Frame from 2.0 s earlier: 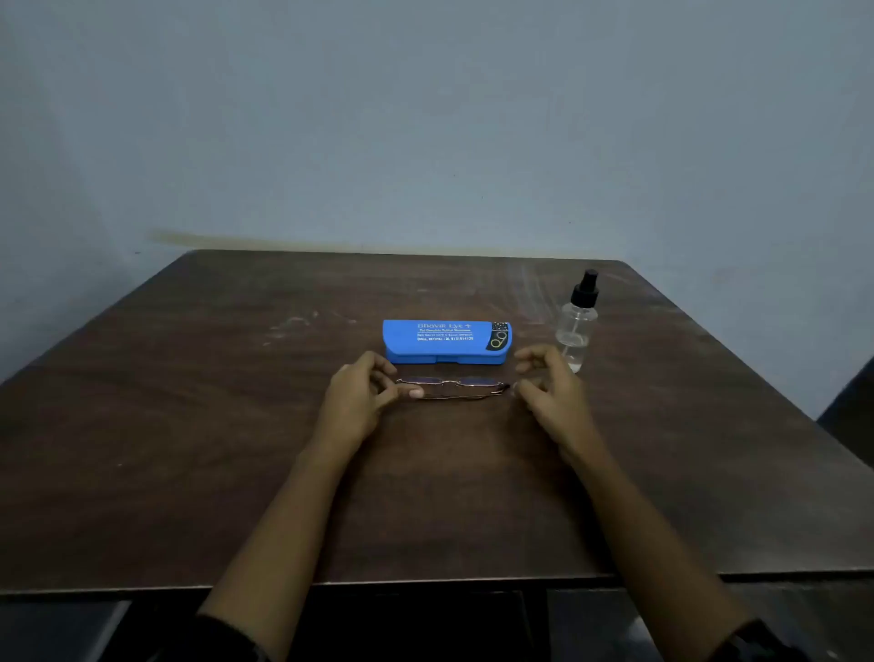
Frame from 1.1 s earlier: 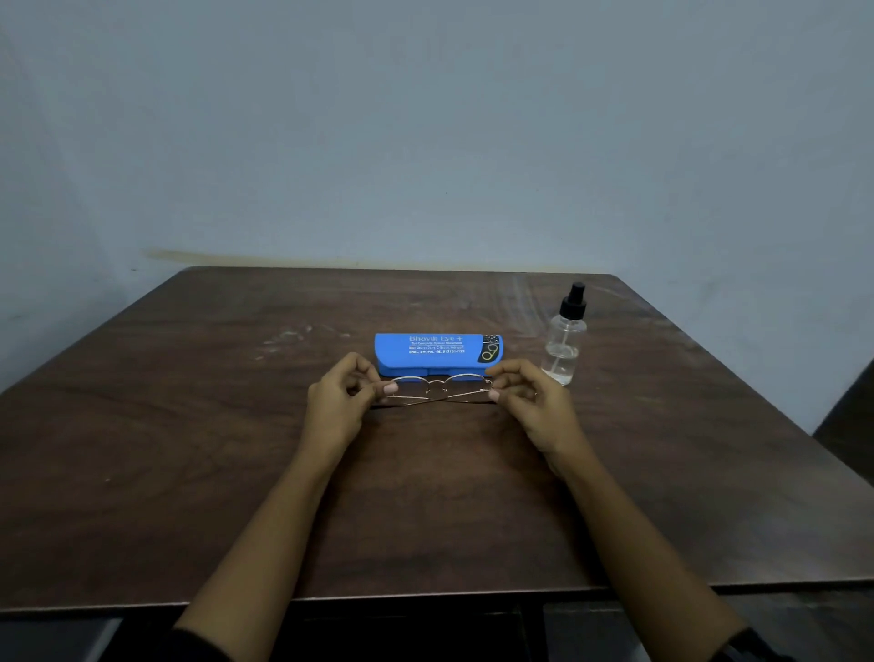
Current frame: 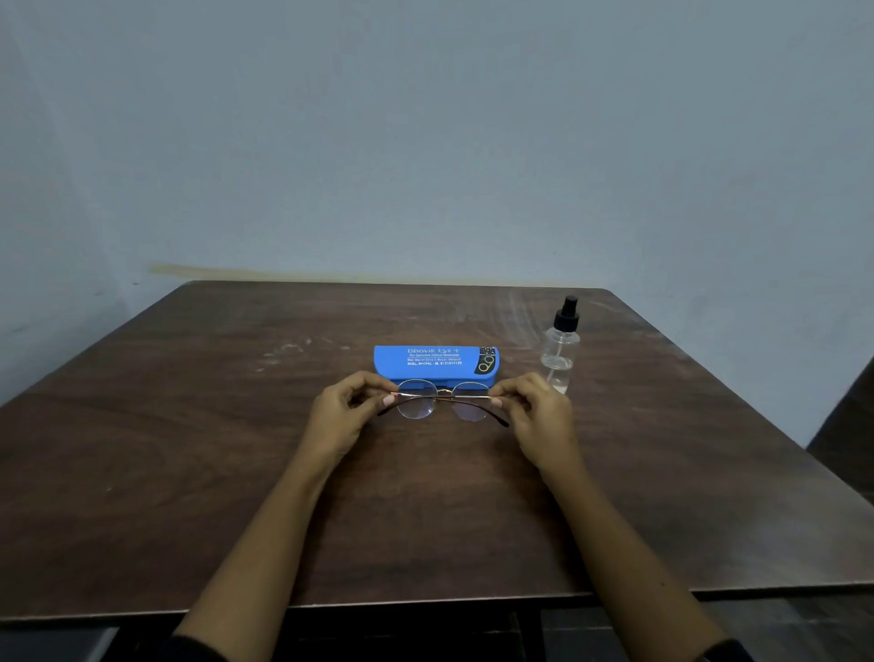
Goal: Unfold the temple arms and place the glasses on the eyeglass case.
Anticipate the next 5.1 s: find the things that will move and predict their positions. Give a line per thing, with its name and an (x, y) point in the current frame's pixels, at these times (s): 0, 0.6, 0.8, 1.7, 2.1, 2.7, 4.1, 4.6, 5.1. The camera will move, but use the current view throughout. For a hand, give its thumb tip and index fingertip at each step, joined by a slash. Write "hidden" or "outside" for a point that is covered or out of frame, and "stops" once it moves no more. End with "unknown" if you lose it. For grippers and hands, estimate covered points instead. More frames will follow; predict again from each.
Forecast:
left hand: (392, 399)/(396, 392) (389, 397)/(404, 387) (389, 393)/(404, 386) (398, 402)/(409, 387) (396, 402)/(402, 385) (390, 394)/(391, 372) (395, 396)/(398, 387) (394, 395)/(398, 390) (393, 391)/(395, 377)
right hand: (499, 399)/(493, 392) (500, 397)/(493, 389) (496, 399)/(488, 384) (490, 408)/(487, 398) (492, 408)/(488, 400) (489, 402)/(485, 398) (494, 393)/(496, 398) (495, 391)/(496, 398) (506, 382)/(502, 385)

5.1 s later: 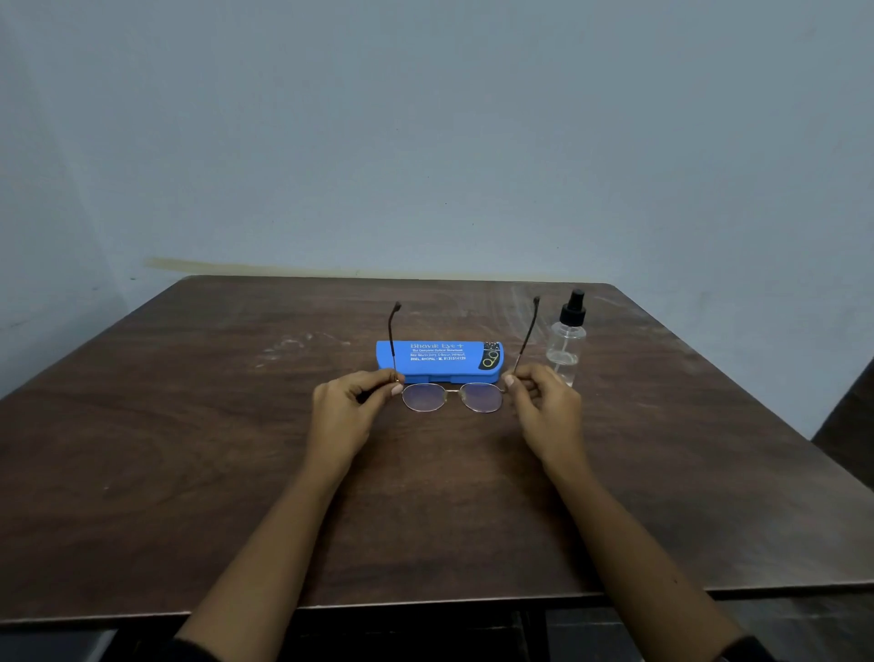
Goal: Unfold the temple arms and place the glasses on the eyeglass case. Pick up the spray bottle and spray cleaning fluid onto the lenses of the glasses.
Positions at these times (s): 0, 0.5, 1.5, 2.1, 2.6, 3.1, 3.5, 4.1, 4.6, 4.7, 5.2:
wire-frame eyeglasses: (453, 390) (449, 381) (445, 375) (443, 375) (426, 360) (404, 343) (397, 329) (408, 335) stops
clear spray bottle with black nozzle: (565, 343) (565, 343) (565, 343) (563, 343) (550, 362) (466, 394) (436, 382) (443, 391) (470, 382) stops
left hand: (397, 386)/(398, 372) (394, 381)/(398, 371) (391, 378)/(394, 371) (392, 381)/(394, 376) (371, 367)/(372, 358) (349, 356)/(351, 348) (350, 346)/(353, 344) (359, 349)/(360, 347) (352, 351)/(354, 349) stops
right hand: (511, 377)/(507, 380) (508, 374)/(501, 368) (564, 336)/(605, 316) (542, 355)/(578, 318) (521, 352)/(568, 305) (441, 392)/(435, 304) (413, 378)/(394, 318) (417, 381)/(404, 327) (443, 371)/(439, 314) (442, 371)/(440, 319) (447, 370)/(445, 309)

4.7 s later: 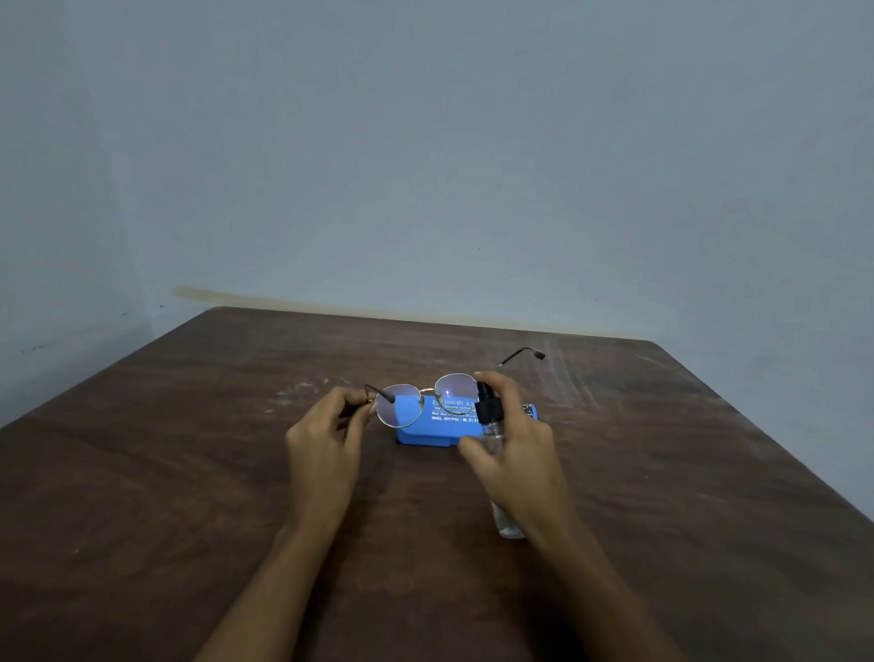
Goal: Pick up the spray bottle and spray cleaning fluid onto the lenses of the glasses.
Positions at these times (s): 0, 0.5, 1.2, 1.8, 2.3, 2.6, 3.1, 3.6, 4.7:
wire-frame eyeglasses: (427, 393) (428, 394) (424, 363) (427, 379) (432, 383) stops
clear spray bottle with black nozzle: (500, 457) (501, 456) (466, 466) (455, 474) (450, 477) (450, 477) (453, 479) (447, 482) (445, 479)
left hand: (366, 409)/(368, 408) (365, 407)/(370, 403) (375, 410)/(383, 405) (380, 422)/(390, 423) (381, 427)/(393, 426) stops
right hand: (467, 441)/(468, 380) (474, 440)/(475, 369) (438, 457)/(430, 382) (426, 464)/(418, 393) (419, 471)/(410, 400) (426, 472)/(410, 394) (429, 473)/(413, 404) (421, 476)/(405, 406) (421, 476)/(400, 396)

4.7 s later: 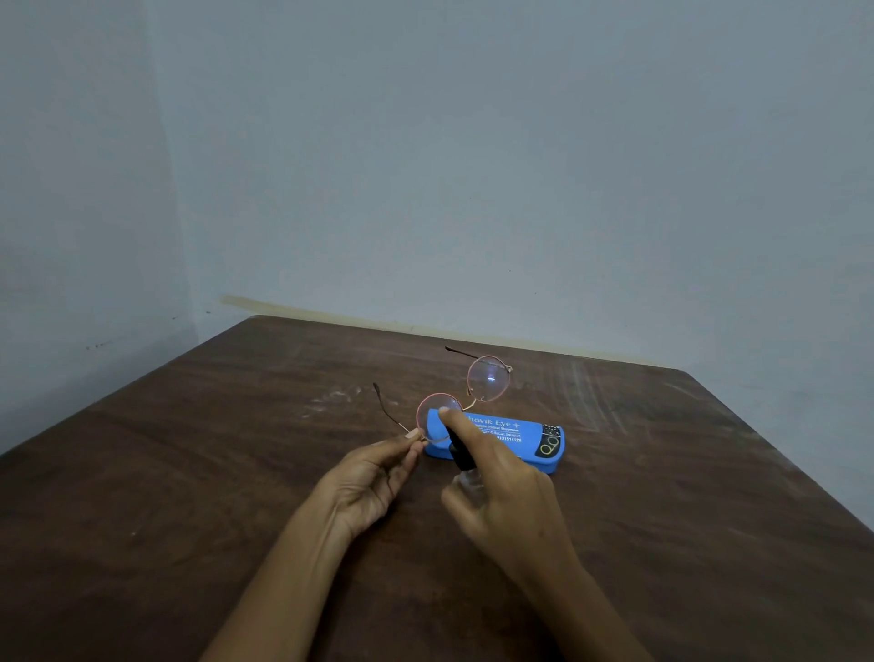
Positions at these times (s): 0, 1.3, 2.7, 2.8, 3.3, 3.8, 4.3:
wire-frame eyeglasses: (468, 400) (473, 403) (477, 412) (477, 412) (474, 410) (483, 422) (507, 449)
clear spray bottle with black nozzle: (477, 491) (477, 494) (536, 470) (536, 471) (542, 467) (579, 446) (656, 451)
left hand: (416, 441)/(428, 438) (418, 445)/(431, 441) (421, 448)/(432, 443) (421, 449)/(432, 443) (419, 448)/(431, 441) (428, 454)/(437, 446) (449, 460)/(457, 452)
right hand: (454, 486)/(438, 408) (454, 489)/(438, 410) (508, 453)/(516, 383) (506, 453)/(516, 387) (514, 452)/(530, 377) (564, 431)/(594, 390) (631, 432)/(676, 404)

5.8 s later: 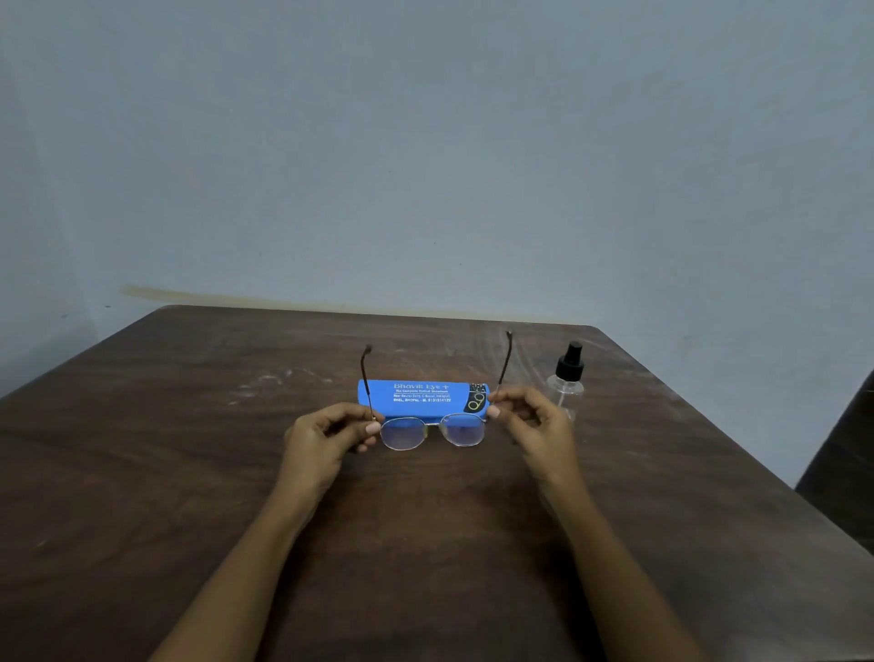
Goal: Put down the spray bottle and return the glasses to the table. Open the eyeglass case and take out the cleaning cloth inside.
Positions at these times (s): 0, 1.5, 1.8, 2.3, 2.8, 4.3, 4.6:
blue eyeglass case: (423, 403) (423, 403) (423, 403) (423, 403) (423, 403) (410, 380) (411, 381)
left hand: (376, 427)/(381, 417) (365, 429)/(375, 409) (358, 430)/(373, 418) (350, 424)/(369, 418) (356, 405)/(347, 371) (383, 381)/(364, 348) (383, 382)/(363, 348)
right hand: (487, 409)/(490, 398) (487, 438)/(481, 430) (488, 443)/(481, 438) (492, 443)/(480, 442) (496, 426)/(482, 392) (427, 375)/(427, 365) (427, 374)/(427, 365)

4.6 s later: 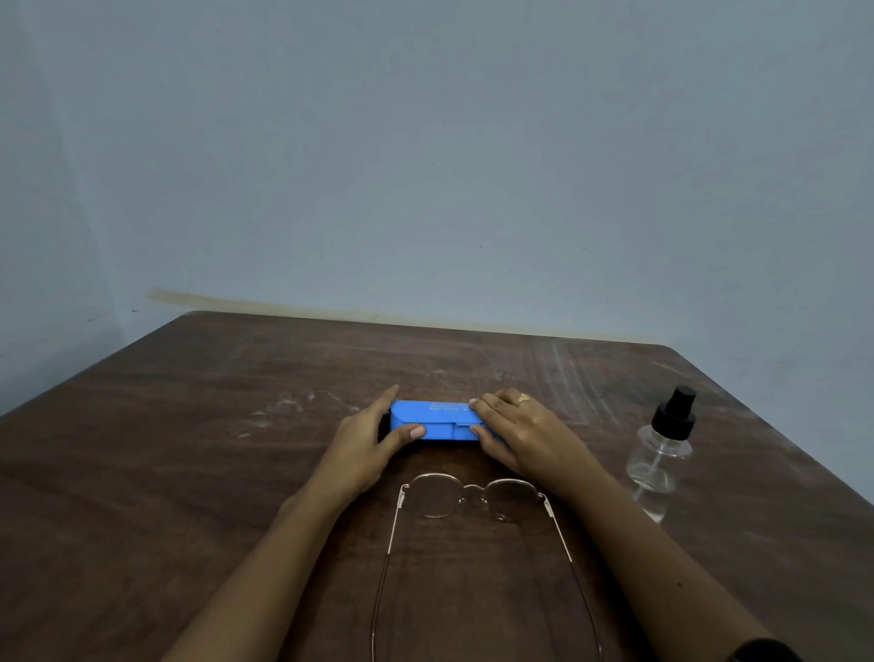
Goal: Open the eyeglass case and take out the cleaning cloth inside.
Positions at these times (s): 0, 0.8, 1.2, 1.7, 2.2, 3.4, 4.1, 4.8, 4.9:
yellow cleaning cloth: hidden (462, 436) (462, 436) (462, 436) (462, 436) (462, 436) (458, 432) (460, 409) (457, 406)
left hand: (420, 421)/(397, 375) (423, 450)/(395, 373) (420, 460)/(399, 368) (420, 459)/(403, 391) (422, 456)/(401, 382) (423, 454)/(401, 380) (425, 413)/(399, 408) (441, 401)/(441, 396) (438, 396)/(435, 397)
right hand: (477, 416)/(475, 399) (487, 406)/(485, 388) (533, 381)/(536, 381) (532, 392)/(527, 372) (530, 390)/(524, 361) (515, 420)/(521, 420) (501, 418)/(496, 411) (481, 382)/(465, 377) (479, 382)/(463, 378)

